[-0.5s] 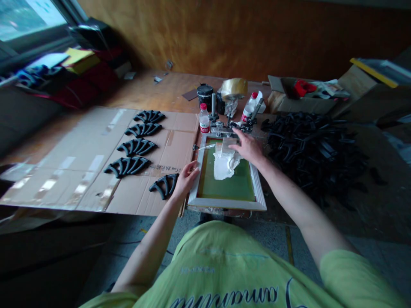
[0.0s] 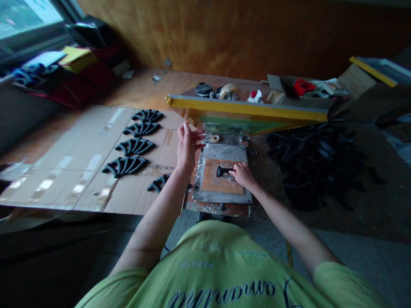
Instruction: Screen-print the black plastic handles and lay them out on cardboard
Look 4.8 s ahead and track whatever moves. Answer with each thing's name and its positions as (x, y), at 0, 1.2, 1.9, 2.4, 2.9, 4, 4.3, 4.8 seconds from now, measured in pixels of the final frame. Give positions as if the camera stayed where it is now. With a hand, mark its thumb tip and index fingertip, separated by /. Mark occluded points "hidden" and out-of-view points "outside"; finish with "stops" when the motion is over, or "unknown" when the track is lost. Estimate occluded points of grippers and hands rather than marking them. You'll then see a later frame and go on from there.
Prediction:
hinged screen-printing frame: (241, 118) (248, 114) (245, 115) (223, 172) (224, 171) (243, 111) stops
ink-covered squeegee: hidden hidden hidden (226, 152) (230, 171) hidden hidden hidden
black plastic handle: (225, 171) (153, 186) stops
black plastic handle: hidden hidden (223, 172) hidden hidden (224, 171) (215, 173) (180, 182)
left hand: (188, 128)/(197, 129) (155, 184)/(151, 193) (177, 112)/(193, 118) (199, 176)/(195, 167) (199, 174)/(197, 170) (181, 117)/(194, 117) (219, 175)/(222, 181) unknown
right hand: (229, 173)/(232, 171) (280, 170)/(285, 169) (228, 176)/(222, 171) (233, 153)/(235, 141) (230, 177)/(227, 179) (232, 169)/(235, 168) (221, 176)/(222, 176) (280, 166)/(276, 166)

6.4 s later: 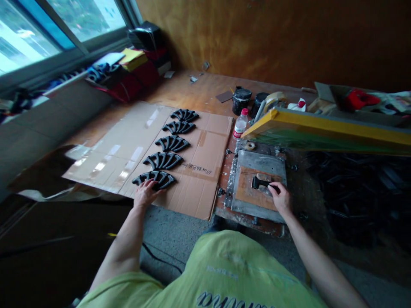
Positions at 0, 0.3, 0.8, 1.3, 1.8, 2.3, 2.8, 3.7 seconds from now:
hinged screen-printing frame: (315, 133) (315, 133) (315, 133) (286, 188) (269, 188) (267, 186) (265, 186) (288, 164)
ink-covered squeegee: hidden hidden hidden (280, 154) (271, 170) (273, 172) (290, 190) (330, 156)
left hand: (163, 190)/(158, 183) (162, 188)/(156, 179) (221, 146)/(218, 140) (244, 168)/(242, 168) (239, 184)/(232, 173) (239, 185)/(233, 175) (238, 185)/(234, 176) (245, 149)/(249, 149)
right hand: (270, 186)/(269, 186) (266, 185)/(264, 182) (258, 202)/(254, 195) (309, 175)/(305, 170) (266, 173)/(266, 168) (262, 175)/(261, 172) (269, 189)/(266, 191) (299, 168)/(296, 171)

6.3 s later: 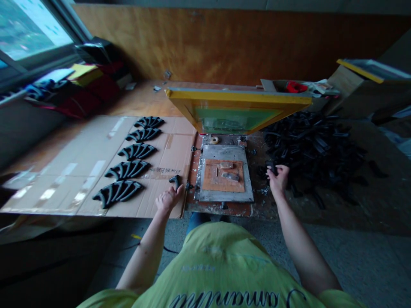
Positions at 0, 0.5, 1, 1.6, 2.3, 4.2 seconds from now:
hinged screen-printing frame: (234, 111) (234, 111) (235, 133) (224, 171) (225, 170) (237, 111)
ink-covered squeegee: (222, 120) (222, 120) (222, 120) (218, 153) (218, 154) hidden
black plastic handle: hidden (223, 171) (222, 172) hidden hidden (169, 184)
left hand: (182, 186)/(174, 193) (178, 134)/(186, 140) (176, 124)/(193, 132) (200, 176)/(197, 169) (199, 175)/(196, 168) unknown

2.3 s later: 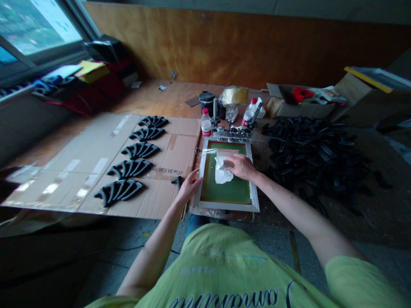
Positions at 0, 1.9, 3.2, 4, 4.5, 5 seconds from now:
hinged screen-printing frame: (227, 174) (243, 116) (226, 174) (239, 135) (244, 116) (244, 116)
ink-covered squeegee: (226, 161) hidden (230, 166) (233, 120) stops
black plastic handle: hidden (228, 175) hidden (230, 176) (227, 176) (203, 172)
right hand: (226, 170)/(223, 164) (236, 174)/(227, 170) (233, 173)/(230, 174) (255, 148)/(255, 149) (233, 173)/(233, 175) (244, 175)/(240, 175)

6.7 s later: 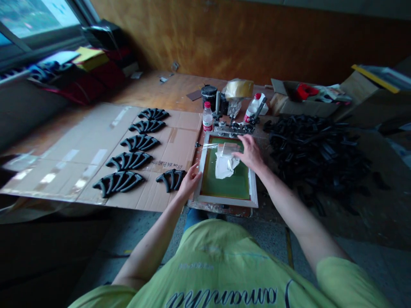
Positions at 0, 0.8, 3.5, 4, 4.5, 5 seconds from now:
hinged screen-printing frame: (226, 169) (226, 169) (235, 158) (226, 170) (226, 170) (232, 163)
ink-covered squeegee: (230, 151) (230, 171) (233, 131) (226, 159) (229, 172) (230, 108)
left hand: (202, 172)/(198, 164) (202, 172)/(199, 167) (188, 142)/(199, 148) (202, 176)/(198, 170) (202, 175)/(199, 169) (192, 151)/(201, 155)
right hand: (237, 151)/(238, 140) (232, 175)/(227, 174) (265, 148)/(261, 145) (228, 166)/(228, 165) (232, 174)/(227, 175) (256, 131)/(257, 126)

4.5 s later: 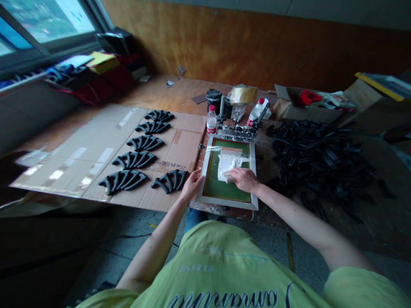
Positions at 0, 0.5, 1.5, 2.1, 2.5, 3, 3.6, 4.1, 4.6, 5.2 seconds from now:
hinged screen-printing frame: (228, 172) (235, 165) (262, 115) (262, 115) (262, 115) (262, 115) (262, 115) (262, 115) (262, 115) (255, 117)
ink-covered squeegee: (231, 174) (235, 113) (235, 113) (235, 113) (235, 113) (235, 113) (235, 113) (235, 113) (235, 113) hidden
black plastic handle: (184, 178) (184, 178) (184, 178) (184, 178) (182, 177) (182, 174) (191, 128) (192, 120) (191, 117) hidden
black plastic handle: (177, 179) (177, 179) (177, 179) (177, 179) (175, 178) (174, 173) (184, 127) (186, 118) (186, 117) hidden
black plastic handle: (170, 181) (170, 181) (170, 181) (170, 181) (168, 179) (167, 175) (177, 126) (182, 117) (181, 117) hidden
black plastic handle: (160, 184) (160, 184) (160, 184) (160, 184) (159, 183) (156, 177) (169, 125) (176, 117) (177, 118) hidden
black plastic handle: hidden hidden (161, 182) (155, 187) (152, 190) (151, 185) (163, 128) (171, 118) (171, 118) hidden
black plastic handle: hidden hidden hidden (252, 169) (227, 172) (226, 172) (223, 170) (223, 169) (224, 170) (227, 171)
left hand: (204, 176)/(202, 171) (197, 152)/(205, 156) (174, 178)/(179, 183) unknown
right hand: (234, 176)/(229, 177) (259, 134)/(260, 130) (255, 178)/(252, 174) (251, 171)/(251, 166) (223, 177)/(222, 169) (224, 175)/(221, 171) (223, 176)/(218, 168) (223, 176)/(218, 166) (223, 175)/(219, 170) (221, 184)/(218, 170)

